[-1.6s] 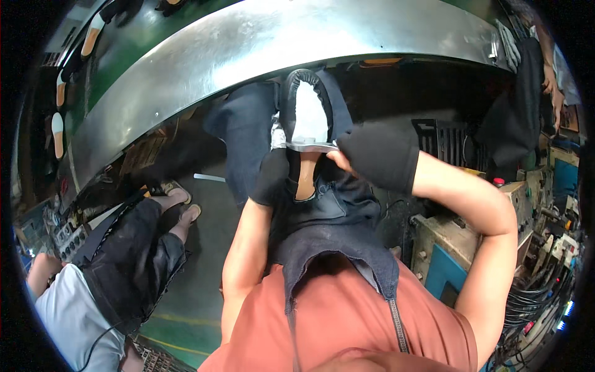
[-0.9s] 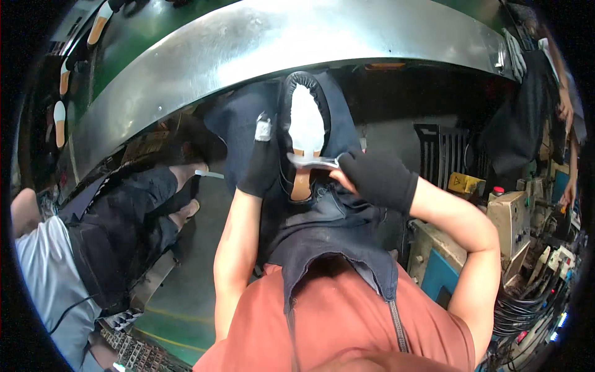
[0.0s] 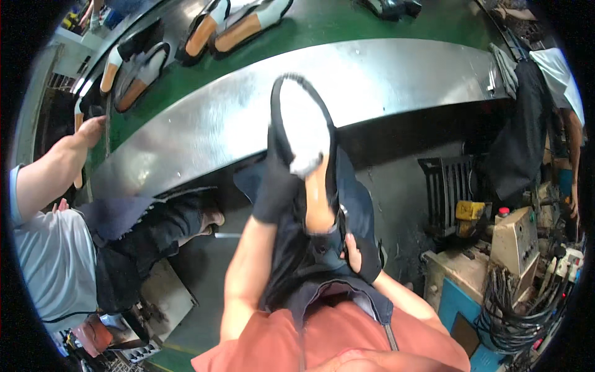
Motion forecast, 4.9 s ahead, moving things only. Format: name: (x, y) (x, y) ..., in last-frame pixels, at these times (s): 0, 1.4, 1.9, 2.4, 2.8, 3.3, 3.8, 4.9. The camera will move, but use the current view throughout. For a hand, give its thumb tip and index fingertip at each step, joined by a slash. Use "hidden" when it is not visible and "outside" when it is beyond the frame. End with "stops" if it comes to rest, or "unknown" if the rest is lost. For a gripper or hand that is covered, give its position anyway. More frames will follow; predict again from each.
metal lasting pliers: (342, 232) (358, 192) (314, 200) (292, 203) (298, 197) (308, 188) (317, 180) (310, 207)
black shoe with white and tan insole: (309, 153) (204, 39) (204, 39) (204, 39) hidden hidden hidden hidden
black strap shoe with white and tan insole: (249, 26) (269, 240) (292, 206) (284, 211) (303, 256) (306, 250) (300, 208) (295, 206)
left hand: (313, 157)/(285, 123) (261, 227)/(236, 198) (282, 168)/(290, 152) (251, 175)/(291, 174) (276, 218)/(289, 206) (275, 220)/(305, 210) (285, 200)/(292, 189) (313, 231)/(285, 205)
right hand: (349, 234)/(344, 246) (369, 201)/(353, 221) (329, 219)/(315, 228) (300, 225)/(301, 232) (341, 288)/(330, 273) (344, 268)/(334, 257) (326, 188)/(332, 211) (322, 215)/(332, 217)

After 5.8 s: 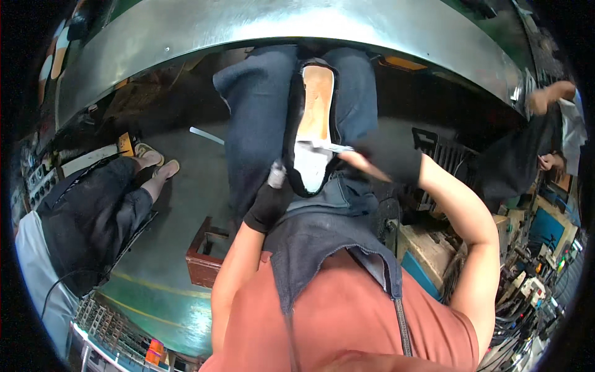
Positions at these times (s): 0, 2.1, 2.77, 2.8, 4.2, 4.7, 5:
metal lasting pliers: (330, 147) (355, 151) (312, 167) (301, 181) (372, 143) (375, 148) (366, 155)
black strap shoe with white and tan insole: (313, 128) (333, 121) (296, 104) (297, 104) (316, 114) (311, 118) (319, 44)
left hand: (291, 159)/(307, 148) (321, 152)/(313, 122) (297, 125)/(276, 100) (295, 122)/(275, 98) (316, 108)/(302, 86) (323, 146)/(294, 98) (326, 15)/(334, 18)
right hand: (345, 160)/(354, 159) (368, 169)/(364, 174) (336, 182)/(343, 173) (328, 193)/(335, 182) (391, 170)/(394, 170) (387, 171)/(383, 179) (371, 164)/(347, 175)

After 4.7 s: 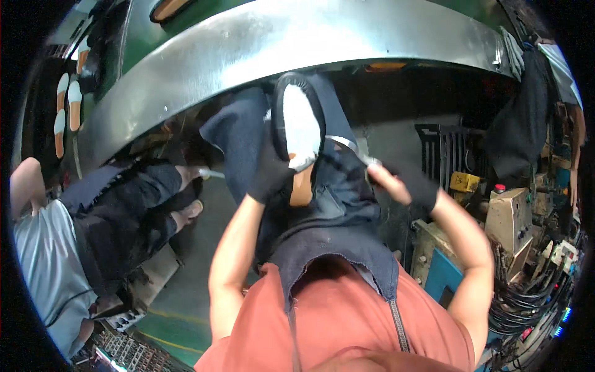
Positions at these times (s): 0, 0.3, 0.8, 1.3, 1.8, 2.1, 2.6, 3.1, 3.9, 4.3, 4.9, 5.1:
metal lasting pliers: (353, 151) (360, 161) (340, 122) (342, 119) (362, 132) (303, 136) (285, 136) (293, 138) (308, 142) (316, 127) (325, 152) (306, 141)
black strap shoe with white and tan insole: (299, 138) (290, 72) outside outside outside outside outside hidden hidden hidden hidden hidden
black shoe with white and orange insole: hidden outside outside outside (284, 151) (285, 130) (282, 135) (297, 187) (292, 151) (302, 150) (300, 149) (285, 151)
left hand: (309, 160)/(278, 123) (280, 47)/(291, 46) outside outside (290, 143)/(283, 113) (265, 79)/(287, 85) (246, 88)/(285, 97) (263, 152)/(280, 136) (268, 137)/(255, 127) (306, 162)/(282, 143) (290, 137)/(277, 121) (277, 141)/(260, 126)
right hand: (367, 169)/(370, 178) (366, 169)/(347, 184) (345, 117)/(338, 129) (347, 123)/(341, 122) (369, 153)/(349, 177) (319, 158)/(305, 173) (295, 154)/(296, 160) (332, 231)/(321, 211) (318, 160)/(318, 183) (326, 138)/(324, 154) (334, 149)/(353, 168) (328, 149)/(347, 139)

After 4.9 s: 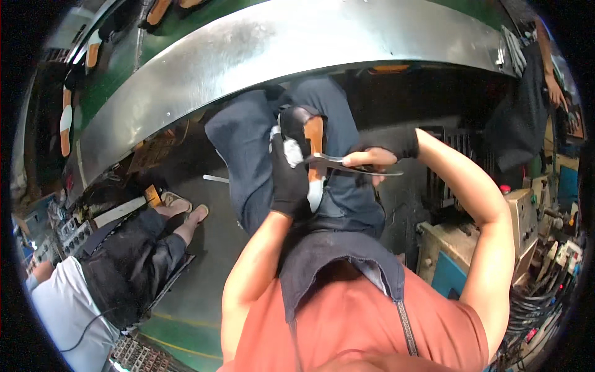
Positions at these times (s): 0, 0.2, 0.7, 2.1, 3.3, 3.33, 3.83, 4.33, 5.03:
metal lasting pliers: (333, 162) (314, 152) (325, 179) (307, 201) (327, 172) (328, 169) (307, 217) (320, 155) (364, 171)
black shoe with white and orange insole: (307, 158) (291, 159) (307, 156) (311, 151) (322, 144) (316, 143) (302, 137) (312, 139) (316, 147)
left hand: (297, 146)/(283, 129) (283, 149)/(265, 134) (300, 191)/(282, 169) (323, 193)/(303, 176) (311, 173)/(305, 155) (307, 168)/(306, 154) (297, 152)/(286, 144) (311, 164)/(302, 147) (305, 141)/(293, 127)
right hand: (342, 159)/(361, 176) (337, 161)/(355, 148) (343, 184)/(348, 189) (322, 206)/(329, 194) (344, 179)/(357, 174) (345, 177)/(359, 175) (333, 199)/(335, 189) (339, 170)/(350, 164) (377, 186)/(386, 186)

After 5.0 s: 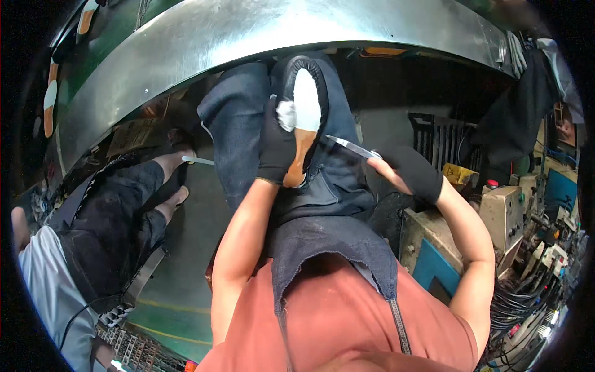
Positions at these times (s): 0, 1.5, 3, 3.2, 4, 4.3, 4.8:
metal lasting pliers: (353, 148) (325, 111) (291, 105) (285, 110) hidden hidden (302, 90)
black shoe with white and orange insole: (302, 121) outside outside outside hidden hidden hidden
black lace-up shoe with white and tan insole: hidden outside (277, 120) (274, 119) (298, 199) (291, 192) (283, 131)
left hand: (291, 112)/(280, 97) outside (237, 44)/(280, 56) (227, 52)/(277, 60) (246, 185)/(264, 144) (248, 161)/(266, 135) (277, 130)/(267, 113)
right hand: (367, 165)/(376, 166) (332, 107)/(321, 122) (308, 119)/(287, 140) (293, 128)/(294, 156) (331, 242)/(324, 221) (323, 228)/(315, 205) (317, 100)/(323, 123)

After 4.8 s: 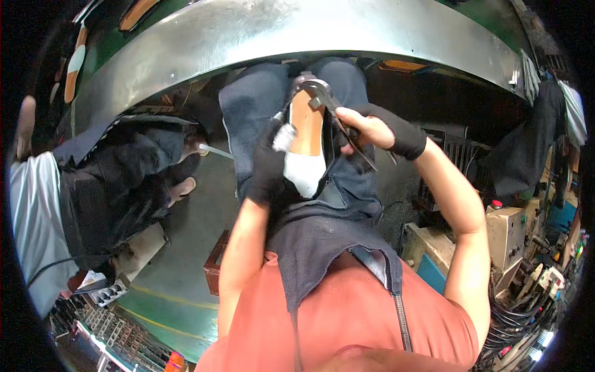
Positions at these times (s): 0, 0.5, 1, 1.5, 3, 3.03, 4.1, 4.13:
metal lasting pliers: (327, 100) (334, 140) (312, 137) (322, 167) (373, 164) (367, 163) (320, 165) (332, 158)
black lace-up shoe with white and tan insole: (305, 138) (317, 131) (309, 135) (315, 129) (292, 133) (306, 132) (313, 118) (312, 118)
left hand: (300, 136)/(290, 119) (309, 123)/(305, 117) (310, 165)/(291, 134) (298, 157)/(314, 158) (308, 122)/(270, 92) (323, 117)/(287, 92) (289, 121)/(288, 120) (290, 120)/(289, 124)
right hand: (341, 111)/(344, 134) (349, 138)/(362, 156) (331, 154)/(341, 155) (339, 176)/(349, 179) (385, 187)/(387, 189) (380, 185)/(380, 187) (339, 185)/(346, 180) (347, 176)/(355, 174)

